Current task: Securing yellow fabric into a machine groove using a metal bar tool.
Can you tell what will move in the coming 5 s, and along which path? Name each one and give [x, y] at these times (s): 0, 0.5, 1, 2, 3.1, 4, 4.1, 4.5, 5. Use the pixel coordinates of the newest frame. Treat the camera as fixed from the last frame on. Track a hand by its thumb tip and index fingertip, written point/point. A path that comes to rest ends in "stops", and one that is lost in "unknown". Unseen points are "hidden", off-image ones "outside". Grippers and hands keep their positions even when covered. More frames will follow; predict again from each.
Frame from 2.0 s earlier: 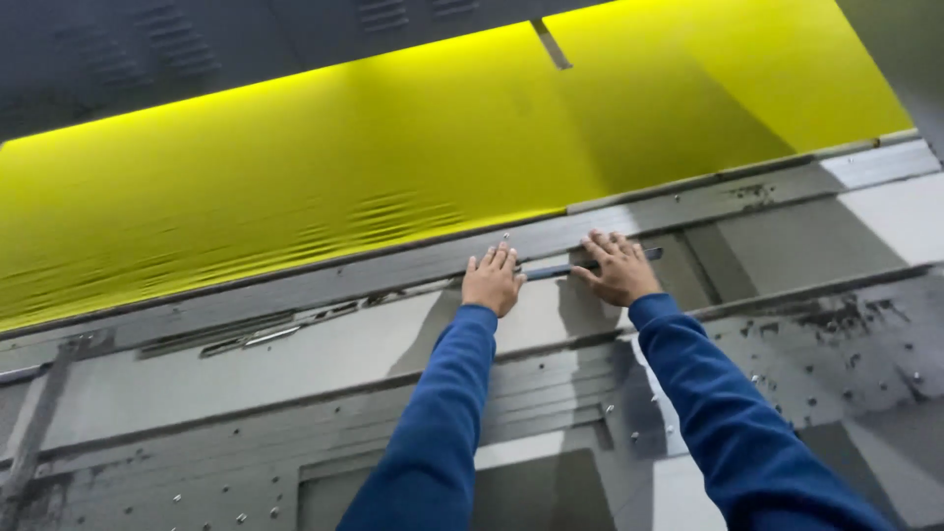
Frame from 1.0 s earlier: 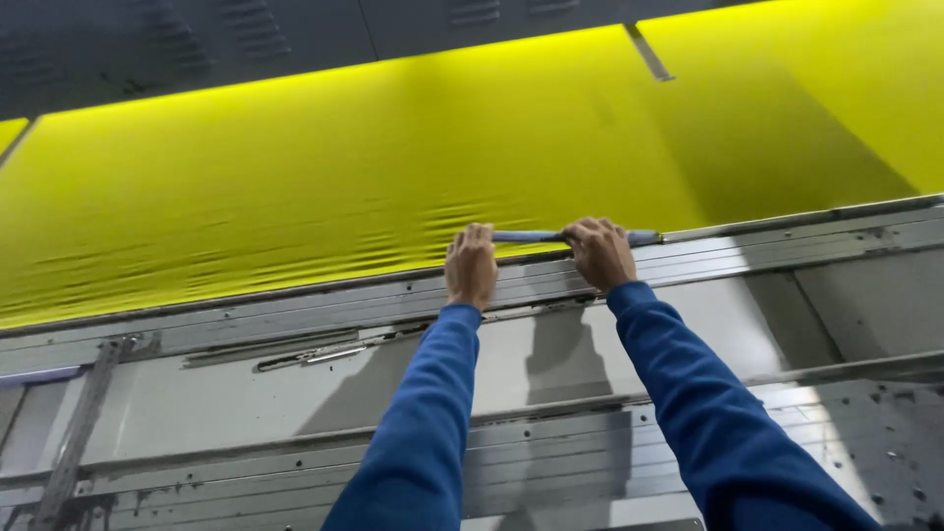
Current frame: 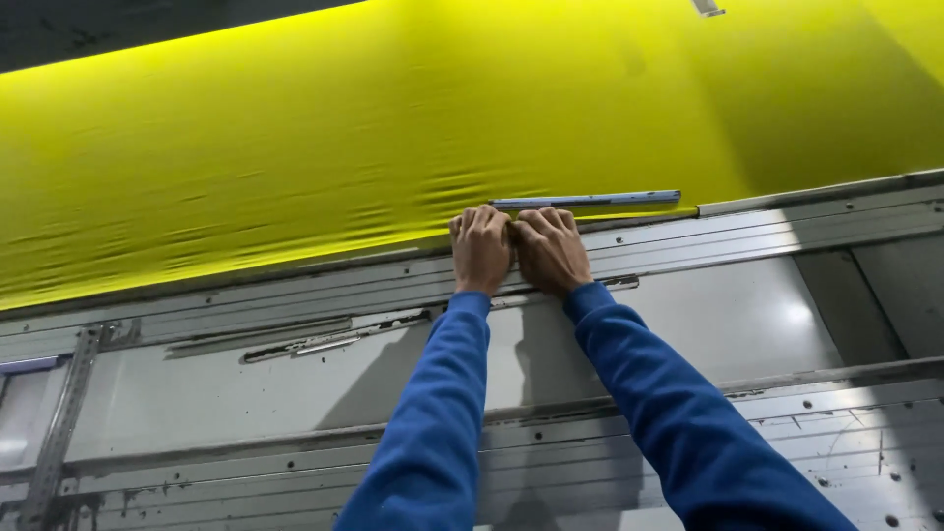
blue clamp bar: [584, 199] [584, 199] [584, 199] [605, 222] [614, 219] [603, 222] stops
worn white metal clamp bar: [543, 295] [543, 295] [543, 295] [543, 295] [543, 295] [543, 295] [543, 295] [519, 339] [382, 271]
yellow fabric: [487, 118] [488, 116] [492, 117] [509, 120] [492, 112] stops
left hand: [502, 227]/[506, 226] [505, 229]/[507, 227] [507, 247]/[509, 250] [508, 246]/[514, 242] [555, 164]/[539, 147] [541, 231]/[533, 205] [528, 266]/[517, 231] [341, 354]/[333, 317] [265, 323]/[275, 313]
right hand: [516, 239]/[513, 231] [520, 232]/[514, 221] [524, 249]/[517, 245] [539, 190]/[561, 171] [600, 114]/[583, 131] [544, 234]/[553, 211] [533, 277]/[544, 243] [489, 382]/[482, 369] [320, 291]/[317, 287]

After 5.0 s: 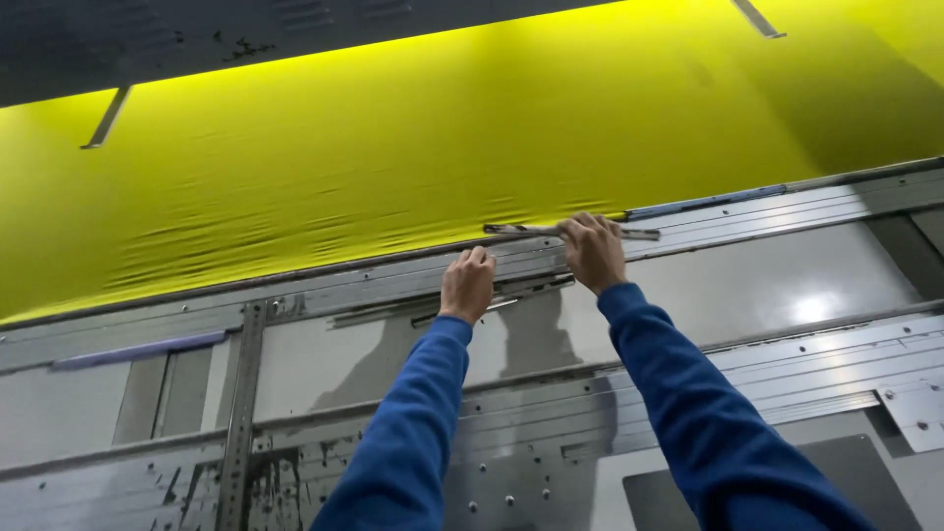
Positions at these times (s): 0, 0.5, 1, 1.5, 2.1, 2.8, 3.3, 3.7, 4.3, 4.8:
worn white metal clamp bar: [569, 232] [523, 206] [521, 204] [521, 204] [521, 204] [521, 204] [521, 204] [524, 211] [539, 219] [540, 222]
yellow fabric: [531, 121] [531, 121] [504, 129] [507, 127] [500, 117] [490, 120] [486, 118] [482, 122] [499, 122] [503, 116]
left hand: [487, 272]/[491, 265] [468, 231]/[471, 234] [467, 227]/[463, 226] [461, 219]/[455, 221] [456, 225]/[459, 226] [460, 222]/[459, 227] [456, 235]/[458, 235] [454, 237]/[460, 238] [464, 236]/[466, 239] [481, 187]/[476, 178]
right hand: [562, 234]/[557, 232] [505, 208]/[498, 200] [478, 232]/[476, 230] [470, 230]/[472, 228] [472, 218]/[469, 217] [467, 231]/[465, 221] [468, 231]/[469, 233] [473, 177]/[487, 192] [481, 192]/[496, 177] [489, 197]/[495, 174]

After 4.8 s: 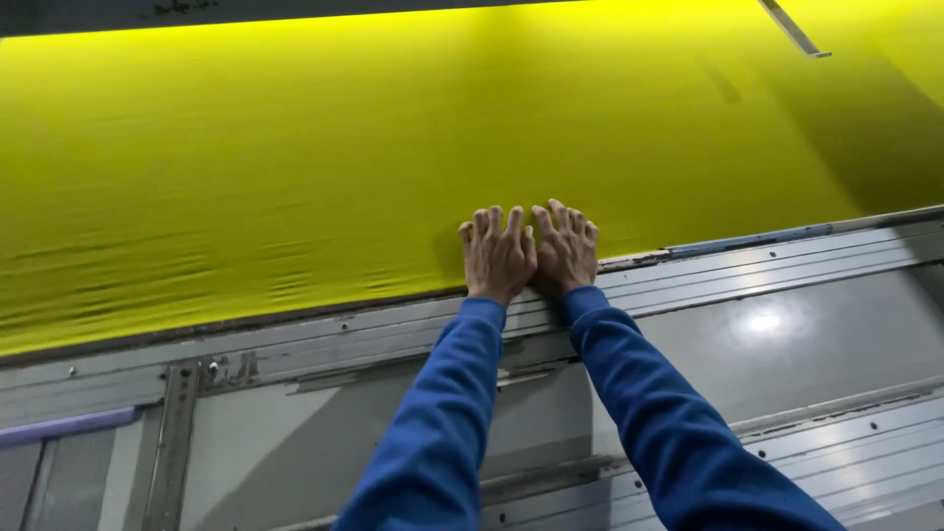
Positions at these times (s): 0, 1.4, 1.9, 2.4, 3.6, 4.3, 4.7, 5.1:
worn shiny metal clamp bar: [513, 376] [513, 376] [507, 417] [370, 466] [287, 297] stops
yellow fabric: [546, 133] [546, 133] [546, 133] [546, 133] [334, 163] [308, 170] [304, 173] [297, 174]
left hand: [528, 231]/[519, 216] [520, 242]/[513, 221] [403, 403]/[398, 361] [274, 490]/[271, 471] [200, 325]/[204, 319] [185, 318]/[175, 320] [167, 327]/[164, 317] [161, 330]/[159, 334]
right hand: [528, 239]/[536, 208] [530, 244]/[538, 221] [518, 456]/[508, 419] [331, 519]/[324, 480] [216, 341]/[210, 334] [178, 350]/[180, 343] [180, 351]/[183, 333] [181, 331]/[184, 319]

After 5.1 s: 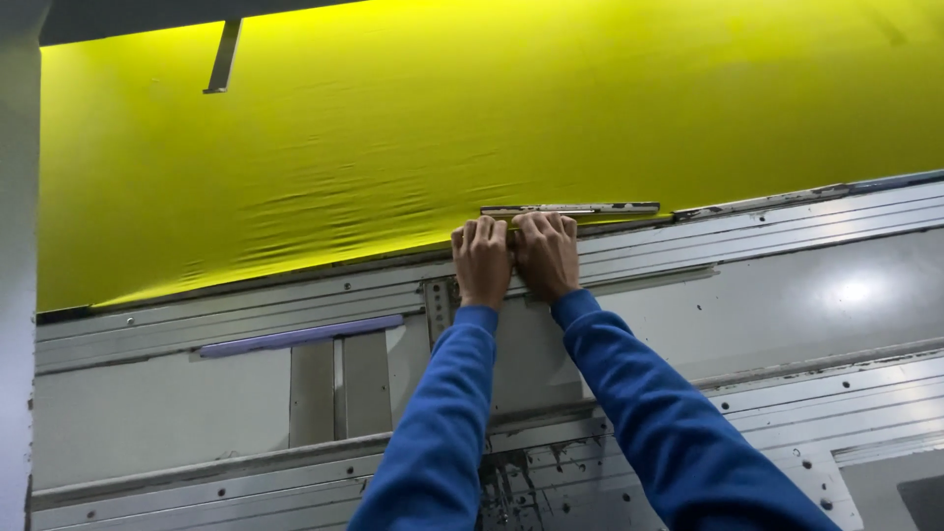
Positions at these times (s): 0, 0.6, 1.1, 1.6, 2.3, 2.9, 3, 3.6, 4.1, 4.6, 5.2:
worn shiny metal clamp bar: [569, 209] [569, 209] [569, 209] [579, 211] [602, 222] [592, 221] [594, 221] [599, 223] [591, 222] [581, 225] [575, 226]
plain gray clamp bar: [625, 283] [625, 283] [625, 283] [625, 283] [625, 283] [625, 283] [625, 283] [625, 283] [625, 283] [625, 283] [616, 317]
yellow fabric: [561, 111] [566, 113] [573, 112] [590, 103] [602, 119] [571, 109] [578, 107] [569, 115] stops
left hand: [499, 232]/[502, 234] [507, 230]/[508, 232] [515, 238]/[517, 239] [517, 242]/[526, 237] [526, 251]/[527, 250] [520, 244]/[522, 247] [521, 239]/[523, 244] [541, 171]/[524, 149] [538, 173]/[522, 149] [537, 190]/[516, 170] [448, 273]/[436, 253]
right hand: [514, 233]/[513, 224] [509, 242]/[514, 225] [520, 250]/[522, 244] [545, 170]/[558, 196] [561, 188]/[566, 212] [553, 191]/[563, 167] [555, 189]/[567, 164] [558, 183]/[566, 166] [586, 144]/[590, 178] [598, 281]/[576, 255] [615, 343]/[610, 335]

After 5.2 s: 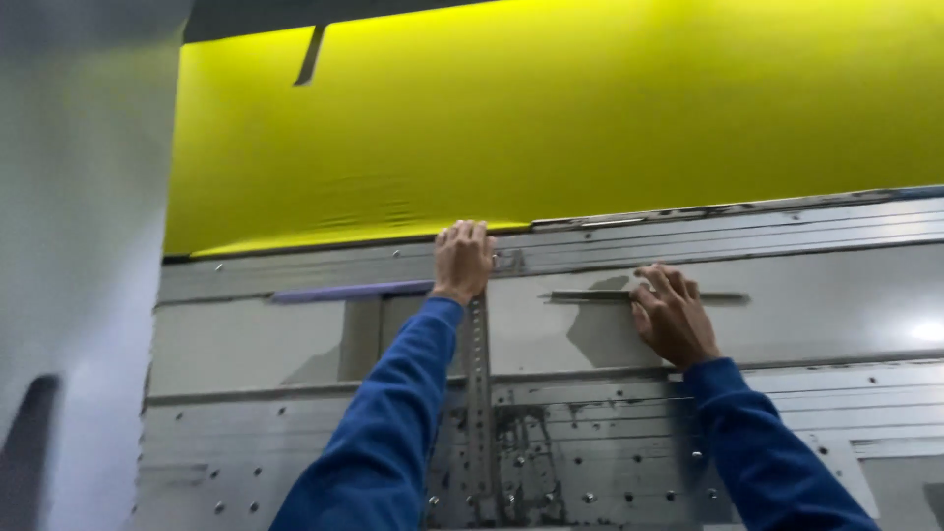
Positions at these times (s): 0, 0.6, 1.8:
plain gray clamp bar: [643, 298] [448, 221] [389, 205]
yellow fabric: [575, 111] [575, 111] [416, 121]
left hand: [492, 240]/[484, 225] [376, 237]/[378, 237] [342, 226]/[344, 221]
right hand: [636, 308]/[632, 300] [418, 225]/[415, 205] [340, 224]/[343, 224]

